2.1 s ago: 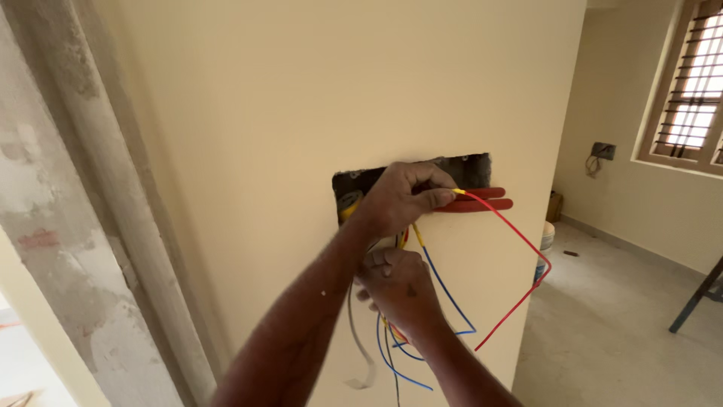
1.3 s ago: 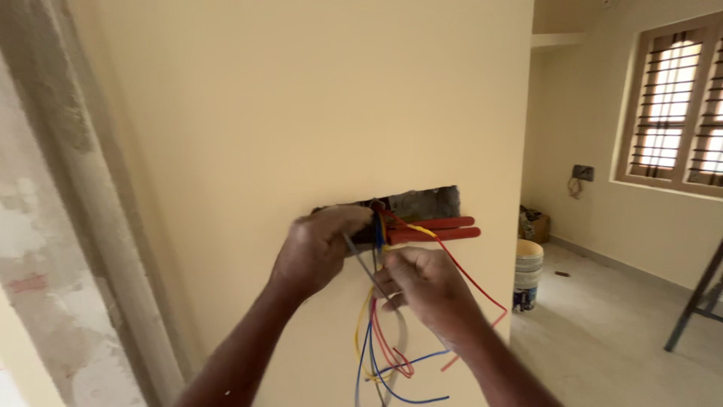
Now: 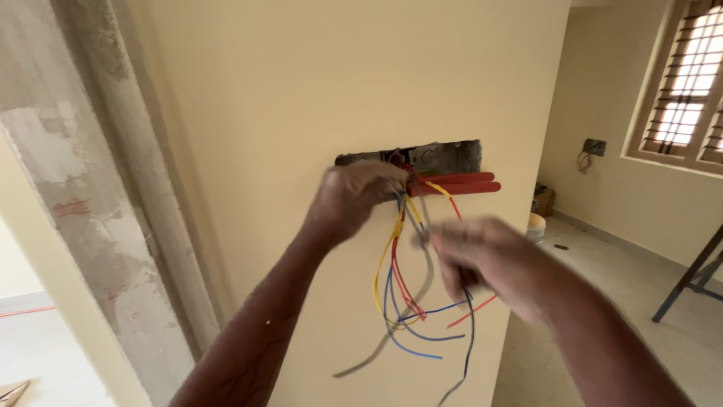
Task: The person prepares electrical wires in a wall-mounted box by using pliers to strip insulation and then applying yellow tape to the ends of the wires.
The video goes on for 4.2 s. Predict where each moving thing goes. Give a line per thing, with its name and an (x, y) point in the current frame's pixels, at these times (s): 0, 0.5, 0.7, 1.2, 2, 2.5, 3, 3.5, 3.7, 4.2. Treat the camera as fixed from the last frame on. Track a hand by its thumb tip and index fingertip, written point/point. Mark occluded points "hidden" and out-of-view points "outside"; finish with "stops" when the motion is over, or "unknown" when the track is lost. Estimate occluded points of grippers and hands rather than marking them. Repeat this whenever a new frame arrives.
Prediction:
red-handled pliers: (441, 184) (441, 184) (441, 184) (459, 183) (577, 188) (480, 280) (483, 273) (480, 268) (482, 261) (489, 253)
black wire: (469, 311) (567, 279) (529, 231) (510, 233) (494, 235) (507, 230) (531, 231) (529, 229) (528, 228) (535, 224)
black wire: (424, 288) (508, 275) (545, 287) (443, 248) (426, 249) (439, 212) (455, 209) (488, 253) (496, 258) (508, 256)
bundle of red, blue and yellow wires: (401, 283) (409, 279) (409, 277) (404, 280) (401, 272) (398, 277) (406, 278) (405, 290) (409, 289) (415, 293)
left hand: (396, 182)/(403, 175) (440, 183)/(451, 178) (443, 170)/(447, 175) (443, 176)/(449, 177) (444, 189)/(445, 189) (451, 193)/(451, 202) (458, 195)/(459, 198) (456, 202)/(457, 201) (456, 197)/(454, 198) (446, 193)/(460, 188)
right hand: (438, 236)/(420, 252) (532, 217)/(504, 225) (531, 191)/(508, 213) (436, 206)/(439, 190) (587, 234)/(590, 223) (461, 310)/(434, 294) (459, 279)/(434, 281) (458, 276)/(440, 282) (461, 270)/(443, 275) (460, 274)/(453, 275)

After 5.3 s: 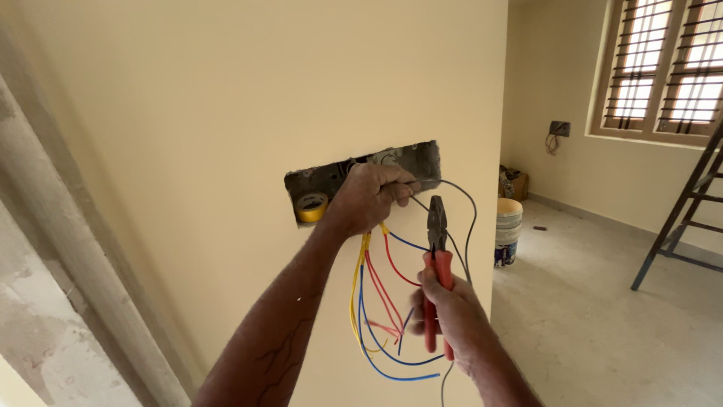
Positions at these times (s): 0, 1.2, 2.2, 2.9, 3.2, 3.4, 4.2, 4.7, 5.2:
red-handled pliers: (438, 262) (434, 221) (420, 215) (438, 224) (445, 227) (443, 221) (445, 283) (437, 249) (559, 224)
black wire: (472, 226) (467, 200) (463, 203) (477, 214) (477, 212) (474, 215) (476, 227) (462, 212) (465, 226)
bundle of red, blue and yellow wires: (382, 300) (386, 296) (387, 304) (391, 300) (398, 293) (401, 295) (382, 300) (388, 292) (391, 290)
left hand: (404, 186)/(412, 183) (395, 173)/(392, 176) (398, 176)/(392, 178) (431, 229)/(401, 199) (436, 228)/(395, 210) (433, 214)/(394, 203) (416, 211)/(386, 202) (387, 180)/(396, 179) (391, 183)/(386, 181)
right hand: (429, 273)/(417, 289) (431, 252)/(440, 271) (415, 236)/(422, 262) (438, 239)/(451, 251) (448, 241)/(458, 245) (450, 239)/(457, 249) (417, 282)/(415, 279) (434, 278)/(428, 258) (521, 252)/(518, 221)

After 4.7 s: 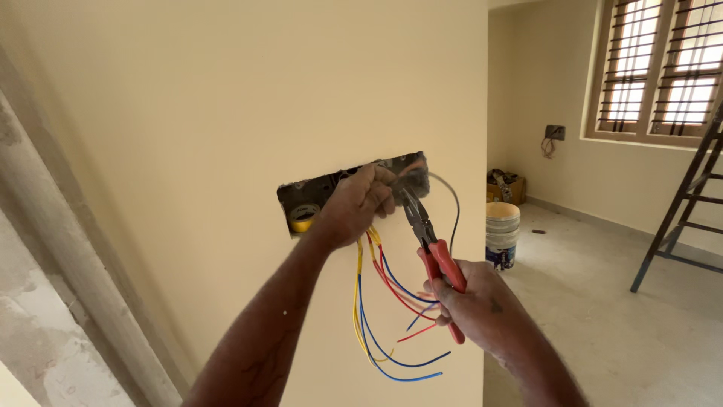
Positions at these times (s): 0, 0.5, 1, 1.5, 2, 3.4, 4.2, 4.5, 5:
red-handled pliers: (434, 252) (556, 223) (439, 237) (424, 230) (423, 220) (422, 253) (473, 203) (407, 208) (379, 196)
black wire: (458, 215) (461, 228) (447, 232) (446, 223) (451, 216) (436, 224) (430, 255) (419, 264) (434, 265)
bundle of red, blue and yellow wires: (386, 296) (388, 294) (393, 303) (389, 306) (392, 303) (383, 306) (387, 295) (385, 298) (371, 292)
left hand: (382, 184)/(391, 183) (387, 187)/(381, 185) (395, 188)/(380, 199) (394, 194)/(395, 197) (397, 190)/(388, 197) (403, 208)/(367, 200) (351, 194)/(362, 178) (347, 182)/(352, 175) (366, 201)/(370, 196)
right hand: (431, 281)/(425, 261) (516, 254)/(512, 222) (439, 270)/(444, 286) (425, 256)/(438, 276) (427, 239)/(440, 253) (420, 268)/(412, 273) (519, 232)/(499, 191) (451, 225)/(428, 200) (397, 238)/(384, 189)

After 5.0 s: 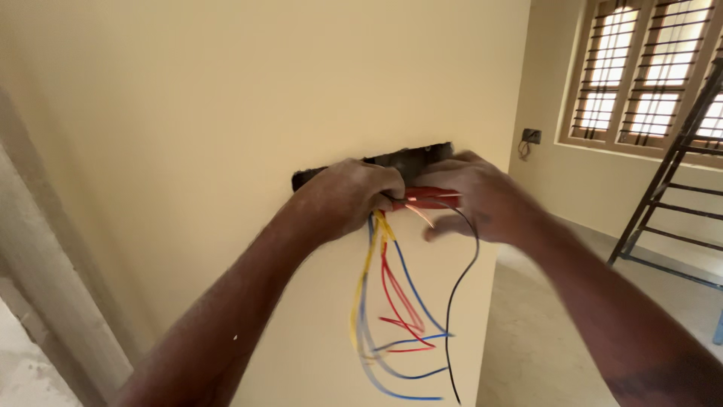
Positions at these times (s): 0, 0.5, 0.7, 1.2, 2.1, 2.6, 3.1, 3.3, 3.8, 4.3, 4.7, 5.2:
red-handled pliers: (429, 198) (408, 185) stops
black wire: (464, 275) (466, 264) (475, 265) (442, 185) (512, 270) (477, 271) (465, 282) (455, 296) (433, 293) (431, 296) (431, 310) (435, 299)
bundle of red, blue and yellow wires: (393, 303) (401, 293) (407, 293) (397, 290) (406, 289) (405, 292) (404, 291) (401, 296) (388, 305) (387, 308) (381, 310) (375, 312)
left hand: (389, 201)/(394, 196) (405, 186)/(405, 170) (413, 176)/(404, 165) (410, 181)/(413, 183) (412, 177)/(412, 187) (410, 179)/(412, 186) (414, 185)/(410, 187) (408, 193)/(402, 191) (401, 202)/(401, 199) (393, 212)/(396, 205) (387, 215)/(393, 207) (378, 220)/(389, 210)
right hand: (422, 243)/(408, 188) (479, 184)/(468, 164) (472, 186)/(470, 172) (454, 180)/(450, 177) (441, 177)/(438, 169) (427, 182)/(421, 170) (421, 190)/(433, 185) (427, 193)/(430, 203) (417, 204)/(430, 192) (420, 210)/(434, 209) (419, 221)/(416, 225) (423, 212)/(414, 229)

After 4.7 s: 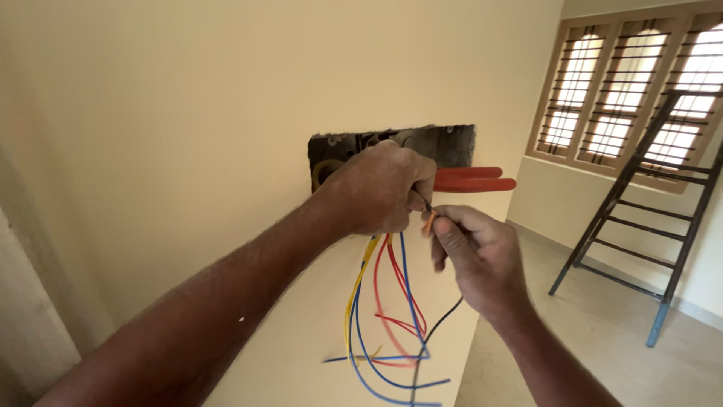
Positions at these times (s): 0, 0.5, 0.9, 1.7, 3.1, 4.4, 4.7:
black wire: (443, 319) (447, 306) (424, 321) (425, 336) (430, 332) (435, 324) (458, 279)
bundle of red, blue and yellow wires: (389, 317) (383, 319) (381, 319) (378, 310) (375, 316) stops
left hand: (398, 213)/(407, 205) (389, 218)/(403, 208) (391, 217)/(402, 208) (398, 220)/(404, 215) (388, 221)/(400, 217) (393, 222)/(403, 221) (391, 224)/(404, 222)
right hand: (434, 221)/(428, 225) (437, 212)/(424, 230) (422, 221)/(440, 214) (435, 237)/(428, 228) (432, 237)/(412, 247) (437, 239)/(424, 244) (428, 245)/(443, 233)

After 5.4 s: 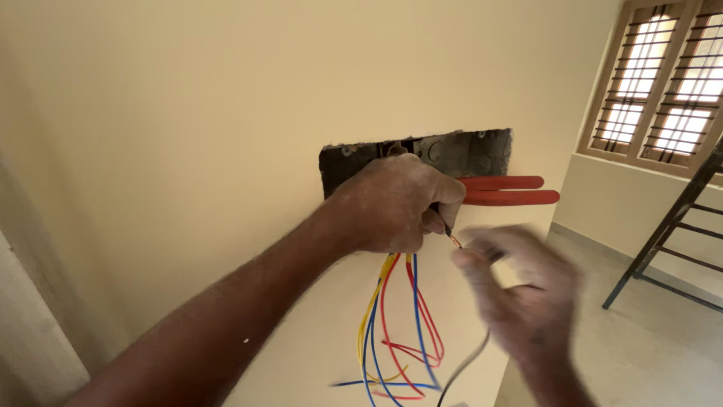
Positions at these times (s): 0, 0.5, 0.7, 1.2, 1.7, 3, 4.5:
red-handled pliers: (493, 191) (470, 209) (491, 203) (532, 269) (511, 269) (514, 279) (512, 301)
black wire: (474, 353) (509, 304) (532, 301) (500, 300) (475, 301) (500, 309) (517, 305)
bundle of red, blue and yellow wires: (395, 328) (410, 326) (448, 316) (419, 313) (405, 317) (405, 323) (408, 316)
left hand: (414, 229)/(428, 228) (440, 208)/(444, 207) (439, 204)/(448, 196) (438, 214)/(428, 214) (406, 219)/(419, 219) (407, 221)/(414, 219) (415, 213)/(424, 213)
right hand: (469, 241)/(477, 230) (468, 216)/(464, 195) (513, 229)/(511, 193) (560, 312)/(556, 258) (537, 311)/(544, 253) (519, 322)/(549, 272) (516, 334)/(528, 292)

